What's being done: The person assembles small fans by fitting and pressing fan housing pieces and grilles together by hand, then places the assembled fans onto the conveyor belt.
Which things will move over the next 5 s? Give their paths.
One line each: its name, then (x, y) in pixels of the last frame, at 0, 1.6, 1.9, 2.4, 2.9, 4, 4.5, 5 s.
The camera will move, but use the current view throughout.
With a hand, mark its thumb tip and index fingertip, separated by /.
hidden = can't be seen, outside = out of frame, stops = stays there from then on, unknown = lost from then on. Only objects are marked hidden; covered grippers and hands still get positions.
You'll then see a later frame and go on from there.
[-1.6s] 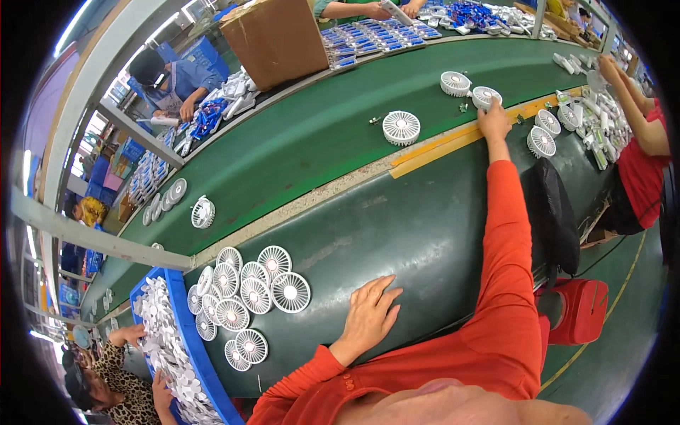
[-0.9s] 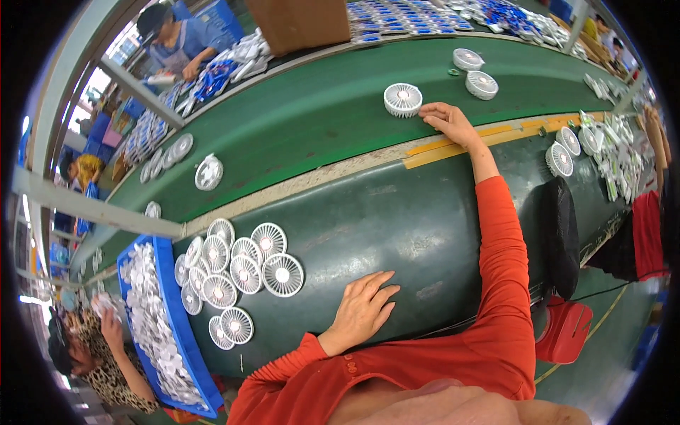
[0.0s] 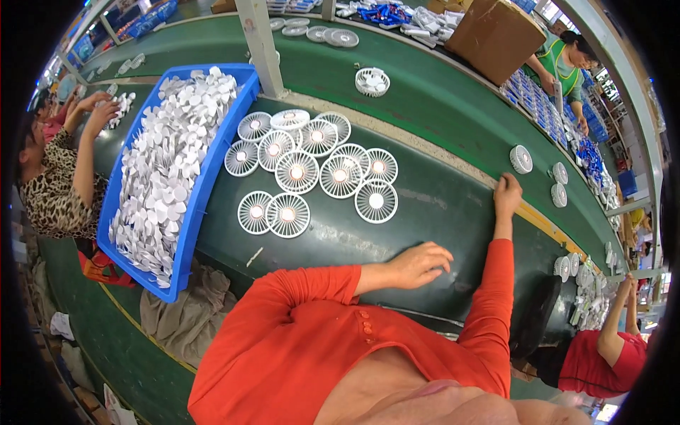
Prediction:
white fan housing with blades: (372, 82) (395, 129) (405, 131) (398, 132) (406, 128) (535, 152) stops
white round fan grille: (376, 201) (437, 151) (420, 135) (401, 135) (408, 129) (534, 151) stops
white fan housing with blades: (336, 57) (336, 57) (336, 57) (336, 57) (336, 57) (357, 80) (354, 97) (341, 104)
left hand: (436, 274)/(442, 270) (376, 110)/(385, 108) (373, 108)/(393, 107) (363, 109)/(383, 108) (375, 118)/(370, 97) (355, 82)/(341, 63) (338, 85)/(337, 81) (333, 91)/(337, 87)
right hand: (501, 178)/(502, 175) (413, 159)/(425, 139) (418, 128)/(429, 112) (369, 164)/(398, 107) (383, 127)/(384, 111) (466, 150)/(465, 148) (462, 149)/(461, 149) (462, 150)/(459, 149)

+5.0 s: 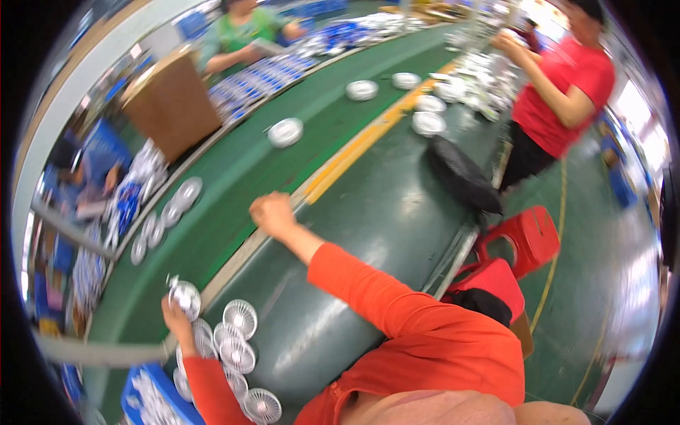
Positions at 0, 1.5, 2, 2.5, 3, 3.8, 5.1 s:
white fan housing with blades: (185, 300) (178, 301) (174, 305) (174, 307) (176, 306) (187, 309) (155, 347)
white round fan grille: hidden (145, 235) (161, 215) (184, 207) (249, 257) (191, 304) (158, 342)
white round fan grille: hidden (150, 222) (173, 193) (189, 205) hidden hidden (241, 264)
white round fan grille: hidden (161, 224) (185, 193) (188, 211) (293, 270) stops
white round fan grille: hidden (217, 291) (235, 309) stops
white round fan grille: hidden (239, 284) (292, 319) stops
left hand: (173, 299)/(171, 292) (179, 297)/(174, 294) (177, 297)/(176, 296) (177, 294)/(177, 293) (177, 290)/(176, 288) (189, 282)/(191, 271) (191, 332)/(180, 313)
right hand: (258, 208)/(257, 209) (218, 261)/(199, 258) (178, 213)/(173, 199) (200, 198)/(203, 193) (266, 220)/(271, 225) (206, 263)/(193, 247) (203, 322)/(183, 300)

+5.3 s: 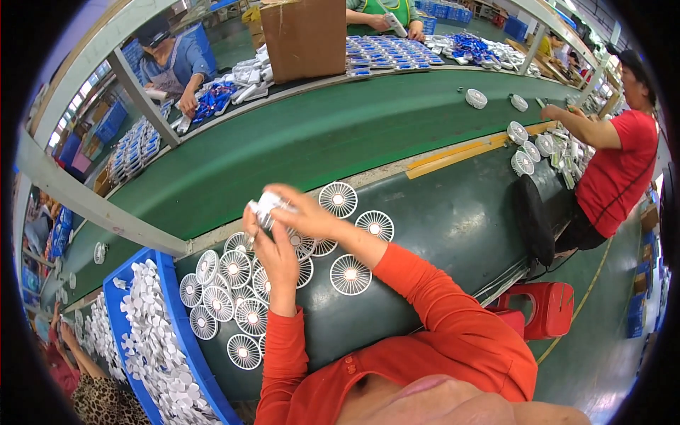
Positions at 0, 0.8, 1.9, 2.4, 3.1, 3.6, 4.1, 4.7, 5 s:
white fan housing with blades: (268, 210) (468, 107) stops
white round fan grille: (273, 206) (469, 105) stops
white round fan grille: (338, 200) (338, 187) (340, 183) (340, 183) (341, 183) (336, 184) stops
left hand: (281, 223)/(258, 206) (328, 247)/(316, 224) (346, 248)/(328, 222) (347, 248)/(329, 221) (348, 249)/(331, 222) (333, 254)/(319, 226) (330, 256)/(318, 227) (326, 255)/(317, 224) (323, 258)/(313, 228)
right hand: (275, 211)/(272, 183) (326, 199)/(327, 170) (336, 193)/(332, 168) unknown

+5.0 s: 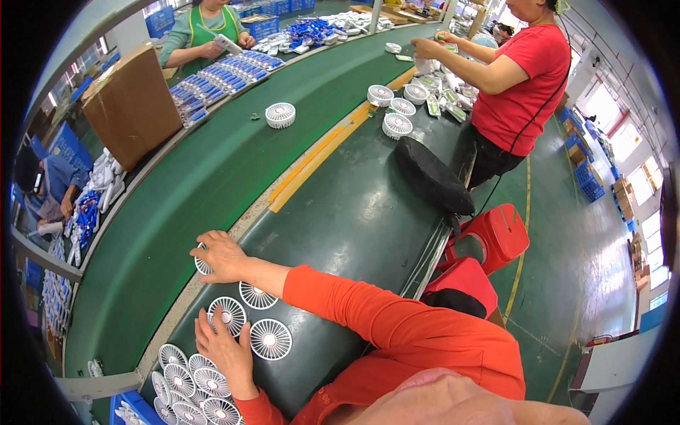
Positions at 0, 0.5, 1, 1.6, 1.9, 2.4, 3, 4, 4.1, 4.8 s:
white round fan grille: (206, 258) (205, 259) (201, 259) (205, 258) (203, 259) (206, 256) (211, 251) (211, 254) (210, 254) (173, 306)
white fan housing with blades: (96, 369) (96, 369) (96, 369) (96, 369) (96, 369) (96, 369) (96, 369) (116, 327) (120, 332) (161, 314)
right hand: (203, 281)/(191, 253) (203, 279)/(191, 252) (202, 280)/(190, 252) (203, 280)/(191, 252) (202, 281)/(190, 253) (206, 275)/(194, 249) (211, 266)/(197, 243) (211, 271)/(198, 246) (210, 271)/(197, 246) (182, 331)/(149, 299)

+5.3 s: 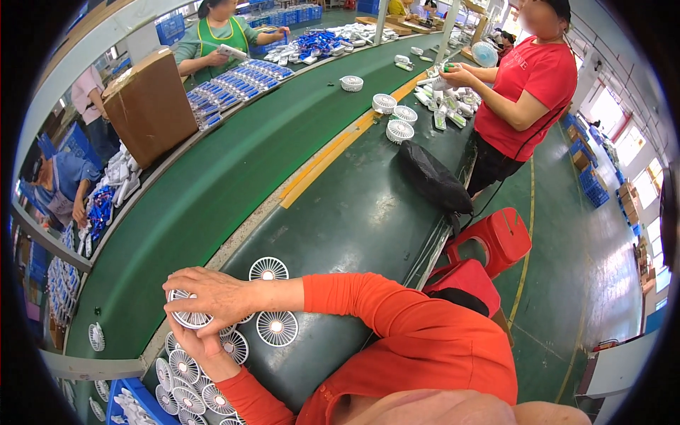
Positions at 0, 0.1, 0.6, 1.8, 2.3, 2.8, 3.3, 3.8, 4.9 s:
white round fan grille: (191, 306) (192, 306) (197, 313) (184, 315) (183, 310) (250, 171) (261, 173) stops
white round fan grille: (220, 316) (220, 316) (220, 316) (220, 316) (220, 316) (220, 316) (218, 319) (218, 322) (192, 300)
white fan housing with blades: (189, 310) (189, 310) (191, 318) (181, 320) (179, 313) (248, 178) (261, 177) stops
white fan housing with blades: (96, 337) (96, 337) (96, 337) (96, 337) (96, 337) (96, 337) (113, 299) (137, 292) (188, 305)
left hand: (164, 309)/(170, 287) (165, 308)/(169, 287) (179, 317)/(168, 304) (169, 329)/(161, 311) (175, 314)/(164, 309) (172, 302)/(153, 297) (137, 283)/(120, 282) (134, 288)/(126, 287) (164, 303)/(170, 284)
right hand: (203, 332)/(170, 308) (202, 333)/(170, 309) (184, 312)/(166, 288) (195, 339)/(160, 295) (184, 315)/(170, 294) (216, 247)/(203, 226) (241, 333)/(212, 318) (240, 333)/(211, 320) (199, 328)/(170, 287)

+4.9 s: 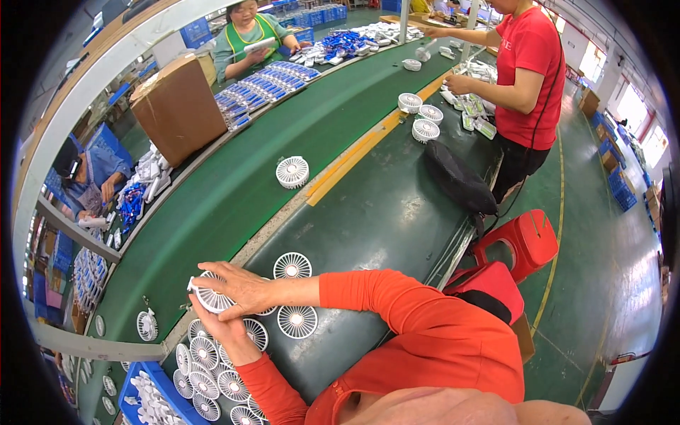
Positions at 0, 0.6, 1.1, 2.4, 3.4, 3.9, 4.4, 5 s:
white round fan grille: (215, 291) (220, 277) (278, 164) stops
white round fan grille: (261, 299) (261, 299) (261, 299) (219, 276) (212, 300) (238, 217) (253, 210) (253, 210)
white round fan grille: (297, 318) (297, 318) (297, 318) (297, 318) (297, 318) (297, 318) (286, 317) (271, 305)
white fan housing with blades: (210, 295) (214, 282) (272, 172) stops
white fan housing with blades: (147, 325) (147, 325) (150, 319) (197, 302) (199, 326) (230, 225) (248, 213) (248, 213)
white fan housing with blades: (116, 383) (116, 383) (116, 383) (116, 383) (116, 383) (116, 383) (148, 323) (157, 311)
left hand: (189, 295)/(196, 277) (215, 286)/(189, 283) (158, 291)/(138, 289) (200, 285)/(204, 275) (226, 288)/(200, 286) (189, 285)/(164, 283) (157, 311)/(150, 315) (164, 302)/(167, 292)
right hand: (221, 319)/(195, 280) (211, 278)/(205, 266) (254, 263)/(233, 244) (236, 280)/(207, 251) (228, 267)/(215, 266) (244, 212)/(241, 189) (286, 326)/(257, 315) (274, 309)/(249, 294)

